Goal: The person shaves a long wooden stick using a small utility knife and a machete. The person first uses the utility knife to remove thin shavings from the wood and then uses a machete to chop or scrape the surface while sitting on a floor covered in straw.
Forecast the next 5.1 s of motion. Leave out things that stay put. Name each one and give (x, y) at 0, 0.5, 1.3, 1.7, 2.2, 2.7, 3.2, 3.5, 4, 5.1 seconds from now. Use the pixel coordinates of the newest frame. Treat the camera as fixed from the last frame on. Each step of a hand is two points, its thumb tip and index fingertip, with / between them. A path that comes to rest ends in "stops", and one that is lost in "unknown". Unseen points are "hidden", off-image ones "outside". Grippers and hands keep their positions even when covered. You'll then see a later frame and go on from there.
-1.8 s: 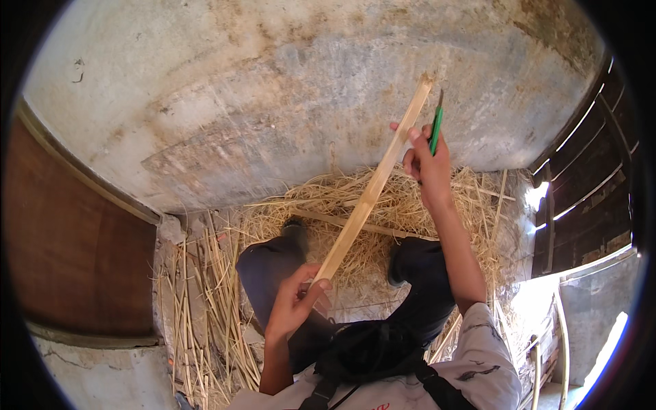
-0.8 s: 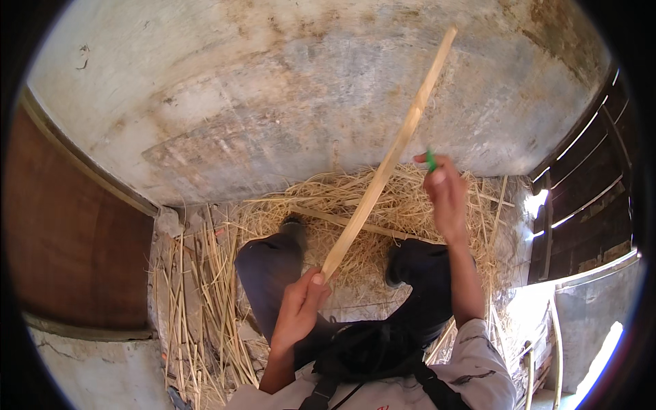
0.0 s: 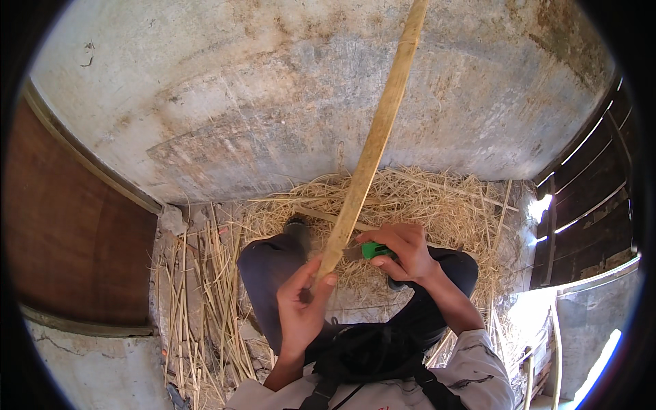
long flat wooden stick: (377, 138) (380, 143) (361, 139) (362, 139) (360, 138) (366, 144) (376, 147) (399, 148) (406, 150) (434, 175)
green utility knife: (373, 250) (367, 258) (359, 255) (360, 254) (369, 240) (380, 265) (373, 260) (385, 246) (395, 234) (444, 188)
left hand: (333, 279)/(324, 256) (341, 280)/(329, 253) (336, 276)/(327, 253) (337, 277)/(328, 255) (336, 278)/(328, 256) (332, 291)/(325, 272) (333, 294)/(325, 276) (337, 298)/(329, 280) (335, 301)/(330, 285) (348, 296)/(351, 301)
right hand: (366, 262)/(365, 237) (362, 272)/(361, 243) (356, 266)/(357, 236) (356, 265)/(360, 233) (370, 235)/(378, 210) (370, 273)/(375, 249) (364, 272)/(367, 247) (371, 258)/(377, 231) (384, 243)/(392, 216) (432, 182)/(417, 172)

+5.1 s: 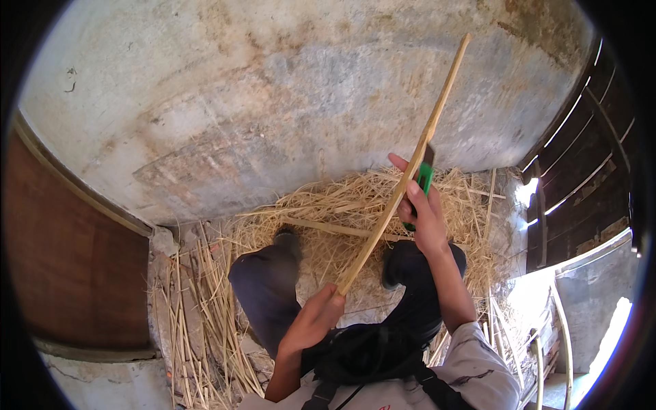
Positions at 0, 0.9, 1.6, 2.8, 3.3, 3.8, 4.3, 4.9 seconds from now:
long flat wooden stick: (411, 171) (389, 147) (382, 146) (396, 169) (366, 155) (399, 171) (401, 168) (389, 162)
green utility knife: (422, 182) (360, 278) (359, 271) (431, 198) (375, 262) (403, 213) (414, 218) (393, 217)
left hand: (340, 299)/(344, 303) (336, 289)/(331, 286) (331, 286)/(324, 287) (330, 316)/(324, 314) (322, 306)/(315, 306) (336, 317)/(322, 311) (338, 313)/(333, 313) (324, 302)/(332, 326)
right hand: (409, 179)/(394, 170) (355, 291)/(352, 262) (353, 283)/(354, 256) (421, 197)/(426, 188) (366, 274)/(366, 249) (393, 222)/(400, 203) (401, 226)/(402, 211) (374, 230)/(361, 211)

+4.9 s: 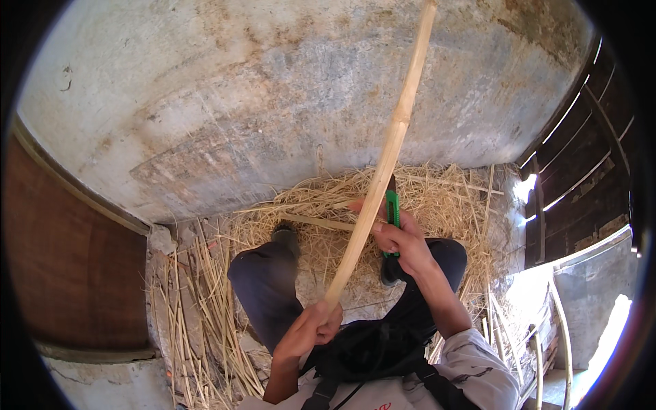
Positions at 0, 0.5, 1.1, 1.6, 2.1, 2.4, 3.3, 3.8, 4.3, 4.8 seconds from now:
long flat wooden stick: (390, 157) (410, 162) (415, 169) (377, 152) (380, 153) (373, 153) (372, 156) (390, 156) (386, 162) (400, 191)
green utility knife: (394, 212) (380, 215) (393, 205) (407, 224) (360, 285) (357, 282) (374, 252) (378, 256) (399, 220) (441, 157)
left hand: (324, 299)/(332, 323) (327, 302)/(336, 328) (330, 306)/(339, 331) (328, 296)/(328, 307) (337, 295)/(331, 295) (335, 292)/(327, 292) (335, 300)/(323, 301) (337, 299)/(326, 291) (336, 307)/(324, 303) (332, 324)/(322, 321)
right hand: (375, 226)/(361, 207) (367, 228)/(349, 222) (380, 214)/(369, 213) (401, 234)/(394, 214) (362, 294)/(349, 266) (358, 293)/(348, 264) (363, 265)/(364, 234) (364, 269)/(367, 239) (380, 234)/(385, 207) (434, 157)/(434, 149)

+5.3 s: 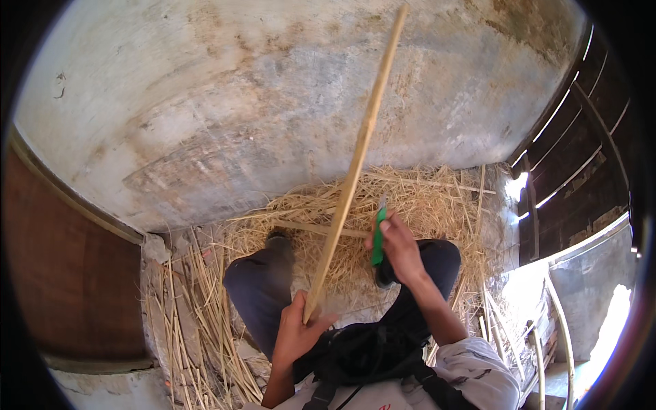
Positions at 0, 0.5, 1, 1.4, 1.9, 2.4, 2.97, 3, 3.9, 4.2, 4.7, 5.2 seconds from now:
long flat wooden stick: (356, 166) (341, 165) (297, 153) (313, 157) (313, 157) (316, 152) (326, 159) (327, 159) (362, 154) (360, 158) (365, 158) (361, 164)
green utility knife: (379, 234) (337, 270) (317, 266) (319, 268) (321, 267) (329, 265) (333, 269) (333, 269) (362, 265) (390, 234) (364, 283) (357, 284)
dark-bladed machete: hidden hidden (434, 278) (433, 276) (439, 272) (438, 316) hidden hidden hidden hidden hidden hidden
left hand: (330, 311)/(316, 309) (329, 297)/(319, 297) (312, 292)/(299, 295) (313, 296)/(301, 296) (312, 297)/(301, 295) (321, 292)/(309, 291) (326, 295)/(309, 297) (326, 296)/(310, 297) (347, 298)/(333, 294) (343, 296)/(330, 293) (344, 303)/(330, 293) (348, 301)/(344, 297)
right hand: (383, 222)/(374, 219) (382, 254)/(373, 248) (441, 291)/(450, 289) (423, 298)/(427, 296) (416, 304)/(426, 302) (429, 346)/(440, 345) (421, 378)/(429, 378) (421, 378)/(428, 377) (383, 264)/(374, 244) (399, 236)/(381, 219) (361, 297)/(357, 272) (355, 294)/(350, 268)

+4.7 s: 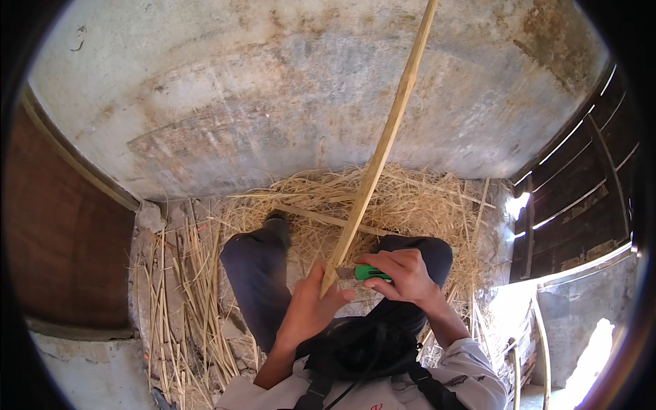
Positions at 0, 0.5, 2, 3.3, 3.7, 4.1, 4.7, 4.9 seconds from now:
long flat wooden stick: (383, 149) (379, 154) (387, 196) (334, 156) (369, 150) (400, 155) (390, 150) (388, 149)
green utility knife: (367, 273) (360, 272) (424, 173) (421, 327) (469, 240) (392, 269) (366, 268) (365, 266)
left hand: (344, 290)/(332, 279) (349, 289)/(344, 284) (345, 317)/(336, 314) (293, 278)/(307, 295) (323, 280)/(318, 284) (344, 283)/(336, 273) (342, 277)/(328, 275) (343, 274)/(326, 275)
right hand: (362, 286)/(361, 261) (356, 282)/(355, 255) (425, 180)/(427, 170) (416, 323)/(414, 327) (476, 239)/(466, 234) (380, 279)/(382, 252) (362, 280)/(361, 252) (360, 279)/(361, 249)

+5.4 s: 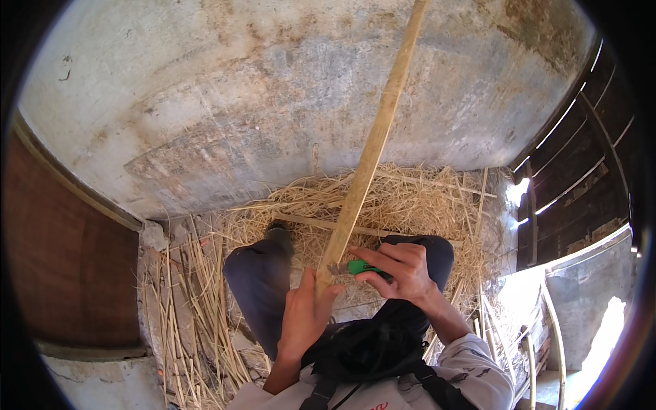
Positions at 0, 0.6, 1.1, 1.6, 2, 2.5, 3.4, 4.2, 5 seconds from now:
long flat wooden stick: (372, 154) (371, 162) (378, 181) (400, 200) (395, 192) (386, 173) (375, 145) (370, 144) (369, 145)
green utility knife: (360, 268) (375, 238) (406, 196) (451, 150) (429, 171) (422, 189) (350, 272) (350, 272) (353, 267)
left hand: (338, 283)/(322, 286) (335, 294)/(322, 296) (333, 305)/(322, 305) (331, 325)/(316, 324) (326, 306)/(312, 306) (322, 294)/(314, 282) (339, 281)/(312, 261) (341, 279)/(315, 266) (341, 278)/(310, 267)
right hand: (357, 279)/(355, 249) (367, 249)/(370, 221) (390, 208)/(395, 185) (452, 146)/(440, 142) (421, 164)/(403, 157) (421, 189)/(409, 180) (347, 286)/(344, 259) (347, 284)/(344, 258) (352, 279)/(348, 252)

